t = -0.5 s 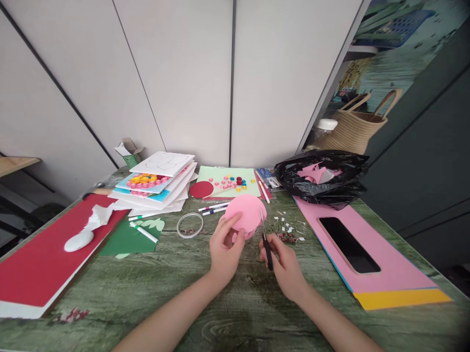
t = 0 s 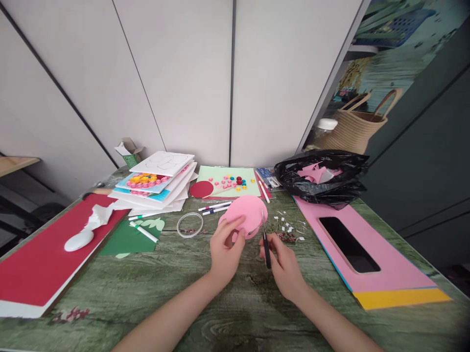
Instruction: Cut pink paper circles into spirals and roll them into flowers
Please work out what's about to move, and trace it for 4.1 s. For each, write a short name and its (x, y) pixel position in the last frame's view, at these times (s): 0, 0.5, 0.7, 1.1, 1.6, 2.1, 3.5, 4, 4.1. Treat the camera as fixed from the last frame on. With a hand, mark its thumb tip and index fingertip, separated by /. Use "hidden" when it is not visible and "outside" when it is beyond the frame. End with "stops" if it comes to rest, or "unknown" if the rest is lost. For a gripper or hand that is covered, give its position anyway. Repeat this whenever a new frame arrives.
left hand: (243, 231)/(246, 219) (241, 229)/(244, 217) (240, 228)/(242, 215) (239, 226)/(237, 212) (243, 230)/(243, 216) stops

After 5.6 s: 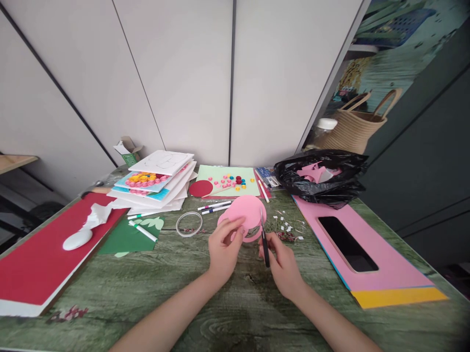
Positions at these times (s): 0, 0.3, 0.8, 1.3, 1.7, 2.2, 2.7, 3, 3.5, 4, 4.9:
left hand: (243, 229)/(246, 220) (242, 229)/(243, 216) (240, 227)/(237, 212) (242, 229)/(241, 215) (242, 230)/(245, 220) (239, 227)/(241, 215) (239, 227)/(237, 213) (243, 230)/(244, 218) (241, 229)/(246, 222) (240, 228)/(241, 215) (243, 231)/(243, 218)

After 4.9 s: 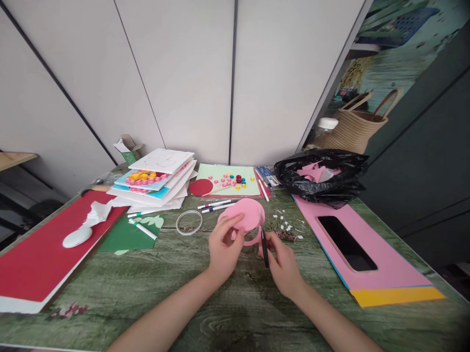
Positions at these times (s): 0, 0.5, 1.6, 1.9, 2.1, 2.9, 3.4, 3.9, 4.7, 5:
left hand: (243, 229)/(244, 216) (239, 227)/(239, 212) (242, 228)/(239, 212) (240, 228)/(239, 213) (240, 226)/(241, 215) (240, 225)/(233, 208) (243, 228)/(240, 211) (242, 227)/(243, 216) (240, 227)/(238, 212) (241, 229)/(243, 214)

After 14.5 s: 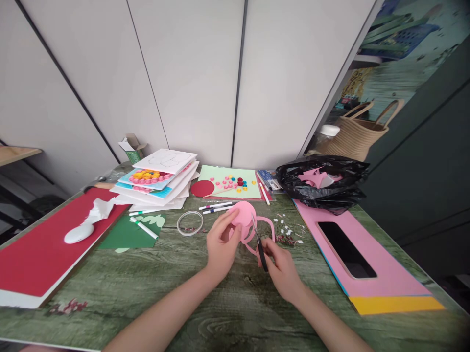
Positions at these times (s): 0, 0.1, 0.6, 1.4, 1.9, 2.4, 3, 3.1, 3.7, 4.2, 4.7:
left hand: (240, 225)/(239, 211) (240, 227)/(240, 212) (243, 229)/(247, 219) (240, 227)/(239, 212) (243, 229)/(245, 215) (241, 227)/(244, 215) (240, 226)/(238, 210) (240, 226)/(239, 210) (242, 227)/(246, 221) (241, 226)/(241, 212) (241, 227)/(239, 211)

